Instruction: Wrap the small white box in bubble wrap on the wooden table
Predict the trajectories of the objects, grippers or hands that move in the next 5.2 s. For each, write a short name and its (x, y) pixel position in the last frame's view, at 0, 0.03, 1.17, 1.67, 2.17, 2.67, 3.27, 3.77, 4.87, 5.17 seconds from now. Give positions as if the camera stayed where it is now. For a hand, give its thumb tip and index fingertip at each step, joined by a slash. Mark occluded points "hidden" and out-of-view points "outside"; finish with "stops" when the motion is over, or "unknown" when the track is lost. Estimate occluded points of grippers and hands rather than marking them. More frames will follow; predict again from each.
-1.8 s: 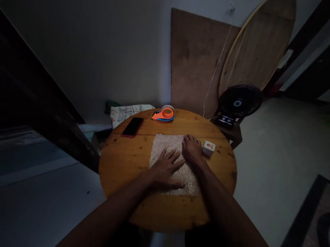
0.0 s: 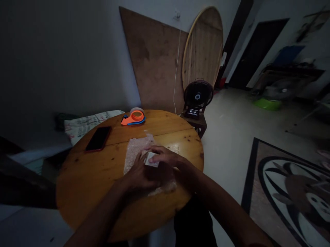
small white box: (152, 159) (154, 159) (145, 165) (146, 165) (146, 165) (148, 163) (146, 162) (145, 162) (147, 165) (147, 165)
bubble wrap sheet: (148, 165) (148, 165) (146, 169) (145, 170) (145, 170) (147, 166) (142, 157) (143, 153) (142, 154) (142, 156)
left hand: (159, 185)/(160, 158) (159, 185)/(160, 159) (140, 171)/(146, 150) (140, 172)/(145, 150) (136, 166)/(140, 149) (141, 200)/(142, 197) (136, 177)/(139, 178) (143, 168)/(140, 161) (145, 163)/(142, 166) (144, 163)/(144, 161)
right hand: (149, 163)/(144, 156) (152, 161)/(147, 154) (149, 173)/(145, 161) (151, 173)/(145, 159) (150, 172)/(146, 161) (150, 170)/(148, 158) (156, 158)/(150, 152) (151, 162)/(153, 160) (153, 160)/(155, 158) (154, 157)/(153, 156)

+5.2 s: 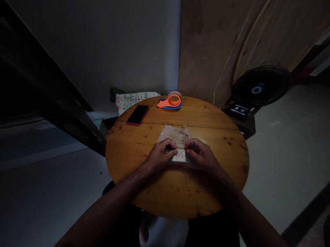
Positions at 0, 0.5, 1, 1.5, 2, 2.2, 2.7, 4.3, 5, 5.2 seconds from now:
bubble wrap sheet: (175, 143) (175, 144) (174, 144) (171, 145) (171, 146) (171, 146) (176, 147) (186, 148) (190, 150) (187, 149)
left hand: (177, 151)/(176, 149) (174, 147)/(174, 141) (162, 153)/(164, 145) (161, 158)/(154, 158) (166, 151)/(163, 151) (163, 151)/(162, 149) (177, 148)/(176, 145) (182, 159)/(183, 154) (183, 161)/(180, 159) (183, 160)/(180, 158)
right hand: (188, 149)/(187, 147) (180, 160)/(176, 155) (181, 159)/(173, 155) (180, 158)/(175, 158) (180, 157)/(175, 158) (180, 157)/(174, 157) (177, 157)/(176, 155) (184, 119)/(185, 124) (205, 146)/(204, 151) (196, 157)/(198, 160)

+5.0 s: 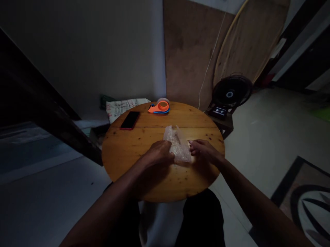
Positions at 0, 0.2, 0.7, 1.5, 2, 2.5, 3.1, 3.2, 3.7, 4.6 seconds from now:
bubble wrap sheet: (177, 146) (175, 145) (171, 143) (169, 142) stops
left hand: (173, 155)/(170, 154) (172, 155)/(170, 154) (171, 154)/(170, 154) (171, 149)/(169, 138) (168, 152)/(170, 152) (168, 153)/(170, 152) (168, 153)/(173, 151) (168, 153)/(173, 152) (170, 153)/(172, 154) (171, 158)/(174, 159)
right hand: (189, 141)/(189, 146) (182, 151)/(185, 153) (175, 146)/(175, 149) (170, 155)/(168, 150) (176, 141)/(171, 141) (173, 130)/(171, 132) (170, 131)/(167, 129) (177, 128)/(179, 127) (170, 134)/(172, 134) (168, 136)/(170, 136)

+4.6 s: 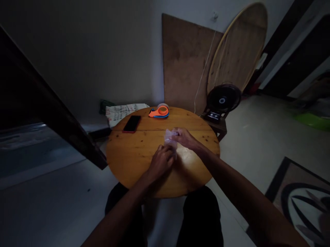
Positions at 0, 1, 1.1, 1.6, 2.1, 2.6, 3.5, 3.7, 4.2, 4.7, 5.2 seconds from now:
bubble wrap sheet: (171, 142) (170, 157) (170, 157) (170, 157) (168, 151) stops
left hand: (173, 157)/(176, 158) (169, 160)/(171, 147) (168, 160)/(170, 150) (170, 159)/(170, 154) (167, 145)/(167, 146) (167, 149)/(168, 145) (167, 146)/(170, 145) (167, 145)/(170, 148) (165, 144)/(166, 150) stops
right hand: (170, 138)/(172, 137) (174, 162)/(168, 158) (174, 162)/(168, 159) (174, 159)/(168, 156) (169, 155)/(168, 146) (169, 152)/(167, 147) (168, 141)/(167, 145) (169, 146)/(166, 146) (169, 160)/(165, 150) (177, 158)/(173, 151) (170, 145)/(168, 146)

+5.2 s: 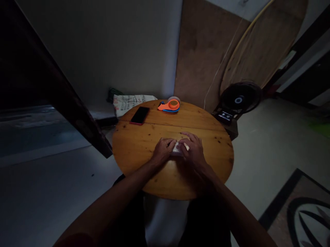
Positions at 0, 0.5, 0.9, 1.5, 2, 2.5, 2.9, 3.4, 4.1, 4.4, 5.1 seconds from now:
left hand: (175, 141)/(175, 148) (175, 141)/(175, 147) (176, 143)/(174, 138) (176, 143)/(176, 138) (170, 137)/(170, 135) (172, 144)/(173, 144) (176, 150)/(178, 147) (175, 151)/(178, 146) (176, 150)/(179, 147) (175, 148)/(178, 146) (173, 147)/(174, 144)
right hand: (181, 143)/(179, 143) (180, 153)/(177, 148) (181, 151)/(177, 150) (182, 154)/(179, 147) (191, 151)/(190, 149) (191, 144)/(191, 139) (181, 135)/(179, 136) (181, 150)/(176, 148) (182, 152)/(179, 145) (191, 152)/(188, 148) (186, 148)/(180, 147)

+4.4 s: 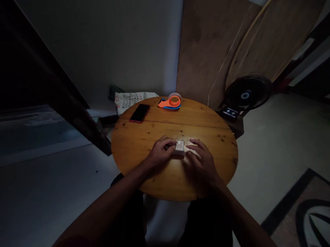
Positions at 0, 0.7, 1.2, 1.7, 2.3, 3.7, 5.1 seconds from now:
left hand: (174, 147)/(177, 145) (172, 147)/(173, 144) (172, 147)/(174, 139) (172, 148)/(174, 137) (172, 148)/(174, 137) (175, 151)/(174, 145) (177, 147)/(176, 141)
right hand: (191, 152)/(187, 148) (185, 148)/(179, 146) (185, 140)/(181, 141) (179, 142)/(177, 144) (181, 146)/(178, 146) (187, 127)/(188, 132) (185, 140)/(184, 141)

